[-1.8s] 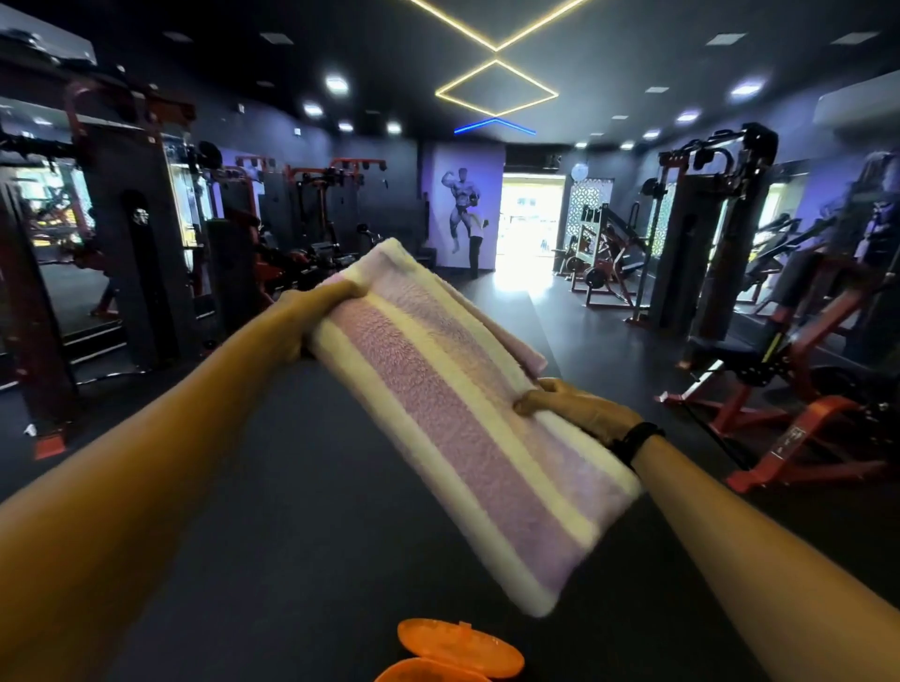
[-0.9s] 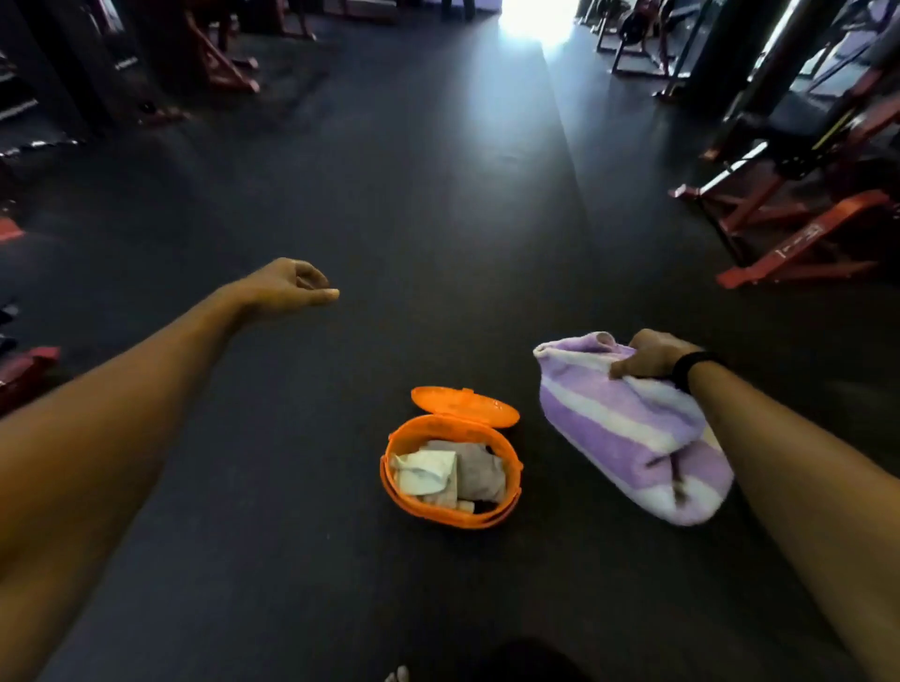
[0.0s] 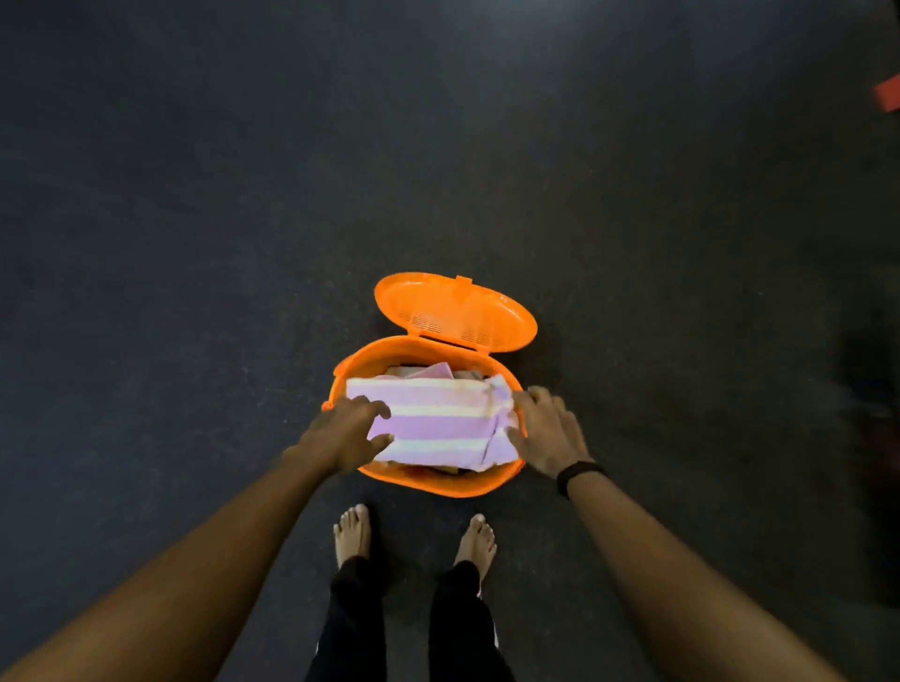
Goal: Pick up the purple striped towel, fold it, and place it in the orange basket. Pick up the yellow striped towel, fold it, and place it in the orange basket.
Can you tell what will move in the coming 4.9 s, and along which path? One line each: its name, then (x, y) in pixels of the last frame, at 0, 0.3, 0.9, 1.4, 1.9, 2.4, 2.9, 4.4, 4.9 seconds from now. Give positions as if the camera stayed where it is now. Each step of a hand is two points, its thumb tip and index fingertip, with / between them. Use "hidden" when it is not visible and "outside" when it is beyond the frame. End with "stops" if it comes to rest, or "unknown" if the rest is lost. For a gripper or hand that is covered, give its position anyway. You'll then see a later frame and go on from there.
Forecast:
purple and white striped towel: (433, 419) (426, 414) (427, 423) (431, 418) (460, 418) hidden hidden hidden hidden
left hand: (392, 431)/(389, 406) (422, 424)/(414, 381) (396, 455)/(423, 392) (427, 433)/(431, 380) (532, 207)/(484, 142) unknown
right hand: (508, 423)/(515, 389) (455, 438)/(470, 389) (430, 439)/(456, 405) (446, 419)/(469, 392) (628, 210)/(664, 184) unknown

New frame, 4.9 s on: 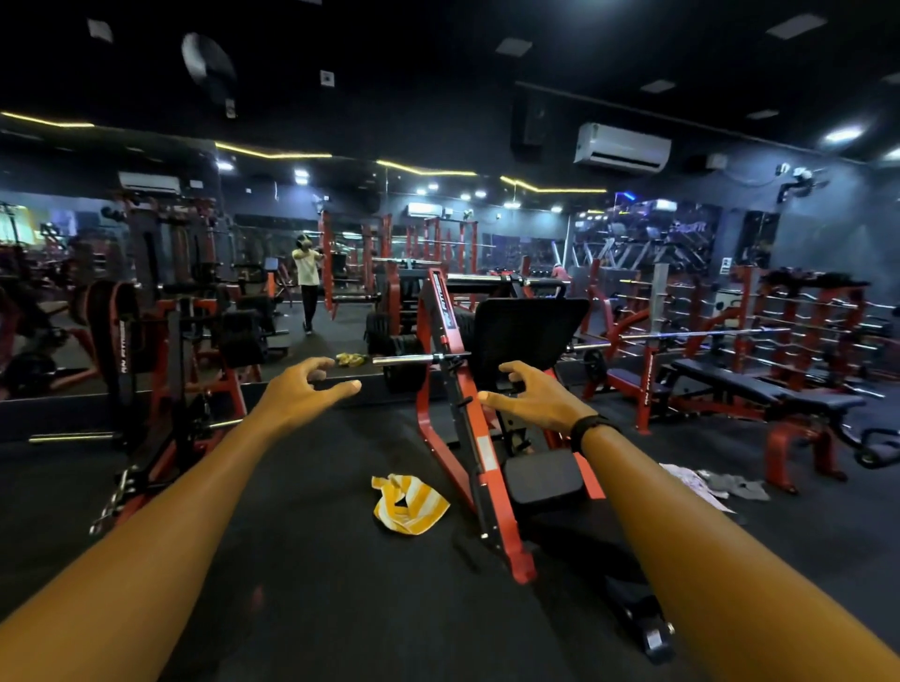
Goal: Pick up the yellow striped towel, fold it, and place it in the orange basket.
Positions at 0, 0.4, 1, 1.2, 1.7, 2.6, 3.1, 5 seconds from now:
yellow and white striped towel: (409, 505) (409, 505) (409, 505) (409, 505) (409, 505) (409, 505) (409, 505) (387, 396)
left hand: (356, 375)/(336, 357) (357, 319)/(343, 310) (379, 307)/(367, 303) (378, 304)/(366, 301) (365, 310)/(356, 308) (375, 354)/(367, 357) (371, 421)/(363, 426) (353, 348)/(343, 352)
right hand: (478, 391)/(497, 363) (440, 326)/(457, 312) (432, 310)/(442, 302) (427, 308)/(434, 302) (403, 311)/(410, 307) (402, 364)/(406, 365) (399, 435)/(404, 437) (403, 369)/(402, 375)

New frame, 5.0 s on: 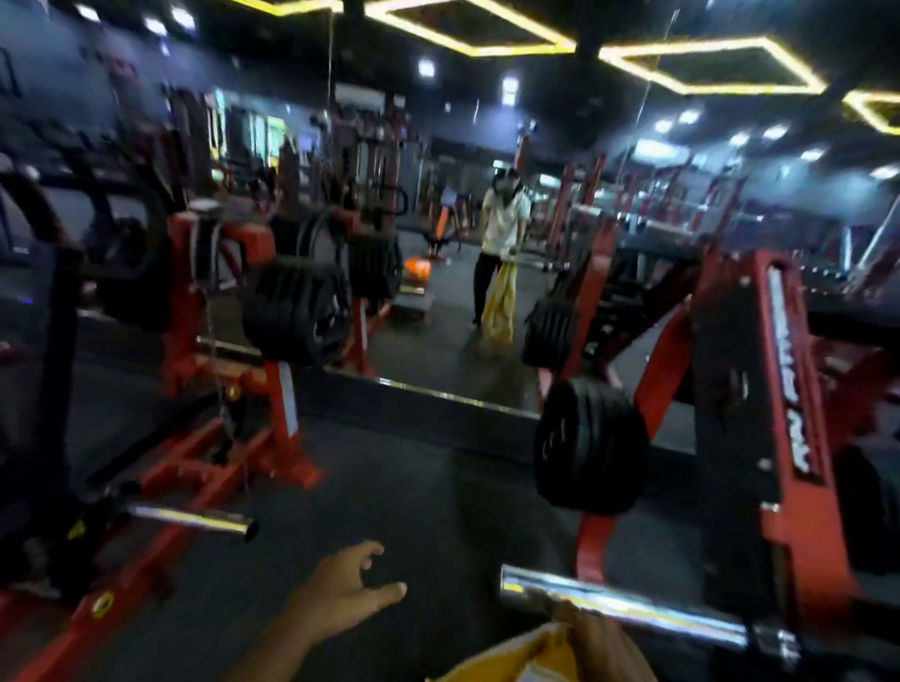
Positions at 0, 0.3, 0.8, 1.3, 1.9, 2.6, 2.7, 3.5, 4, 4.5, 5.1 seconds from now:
yellow and white striped towel: (517, 661) (579, 525) (546, 427) outside hidden hidden hidden hidden hidden hidden hidden
left hand: (414, 576)/(387, 537) (416, 433)/(388, 394) (131, 176)/(100, 133) unknown
right hand: outside/(597, 681) (642, 438)/(621, 443) (632, 144)/(603, 167) unknown

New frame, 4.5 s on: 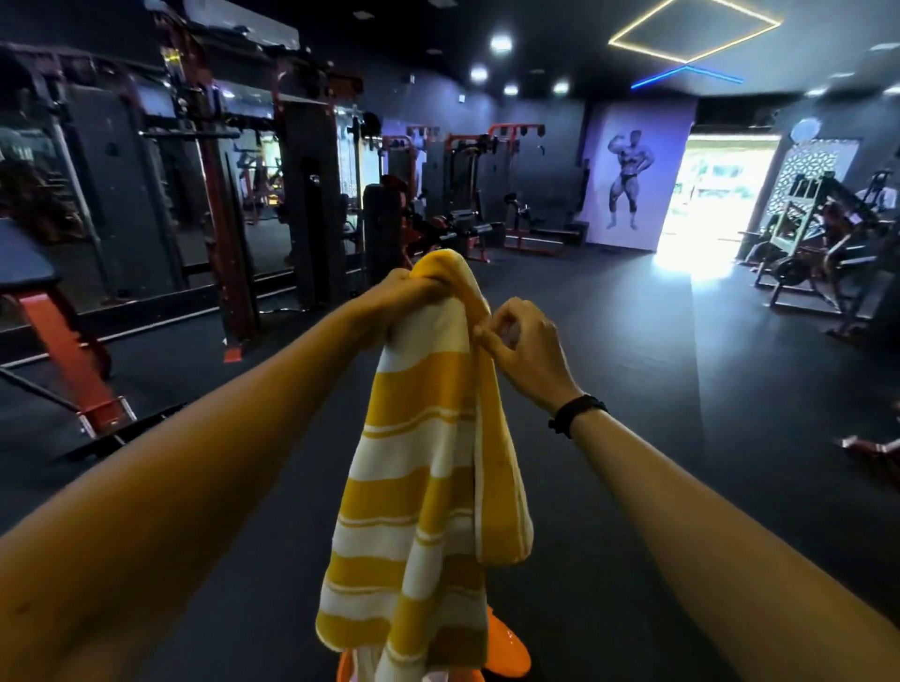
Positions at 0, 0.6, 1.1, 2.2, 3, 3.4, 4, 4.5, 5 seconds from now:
yellow and white striped towel: (425, 471) (450, 417) (450, 438) (443, 445) (420, 458) (410, 466) (428, 480) (423, 489) (421, 468)
left hand: (447, 286)/(446, 296) (391, 206)/(397, 234) (472, 331)/(467, 315) (352, 275)/(350, 281) (318, 288)/(324, 274) (332, 307)/(325, 289) (352, 337)/(344, 340) (439, 360)/(437, 364) (440, 372)/(442, 361)
right hand: (477, 326)/(496, 329) (506, 405)/(507, 405) (487, 314)/(483, 322) (560, 302)/(554, 322) (545, 355)/(575, 333) (548, 351)/(562, 335) (557, 360)/(561, 367) (449, 363)/(458, 360) (466, 356)/(463, 358)

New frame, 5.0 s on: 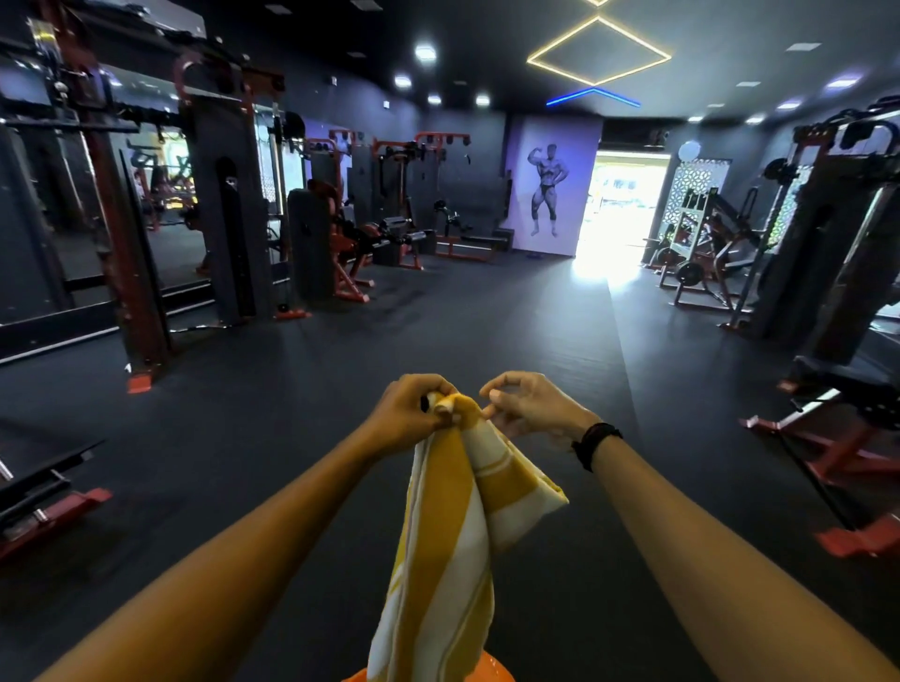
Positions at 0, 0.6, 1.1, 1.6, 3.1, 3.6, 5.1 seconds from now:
yellow and white striped towel: (450, 534) (433, 523) (469, 492) (477, 414) (453, 480) (435, 486) hidden
left hand: (460, 416)/(460, 403) (357, 361)/(355, 352) (367, 379)/(363, 376) (429, 365)/(413, 332) (384, 404)/(372, 390) (381, 362)/(368, 368) unknown
right hand: (486, 395)/(481, 397) (527, 408)/(560, 422) (559, 375)/(571, 368) (590, 369)/(578, 357) (561, 386)/(569, 403) (532, 459)/(528, 416) unknown

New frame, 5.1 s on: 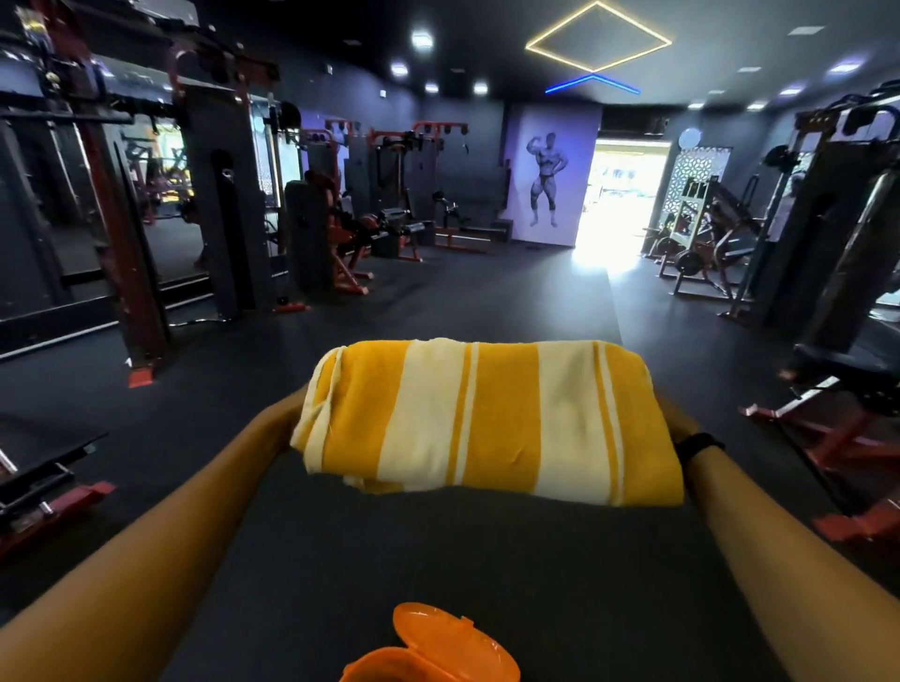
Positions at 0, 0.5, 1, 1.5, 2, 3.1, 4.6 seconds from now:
yellow and white striped towel: hidden hidden (469, 413) (485, 453) (475, 441) (506, 500) outside

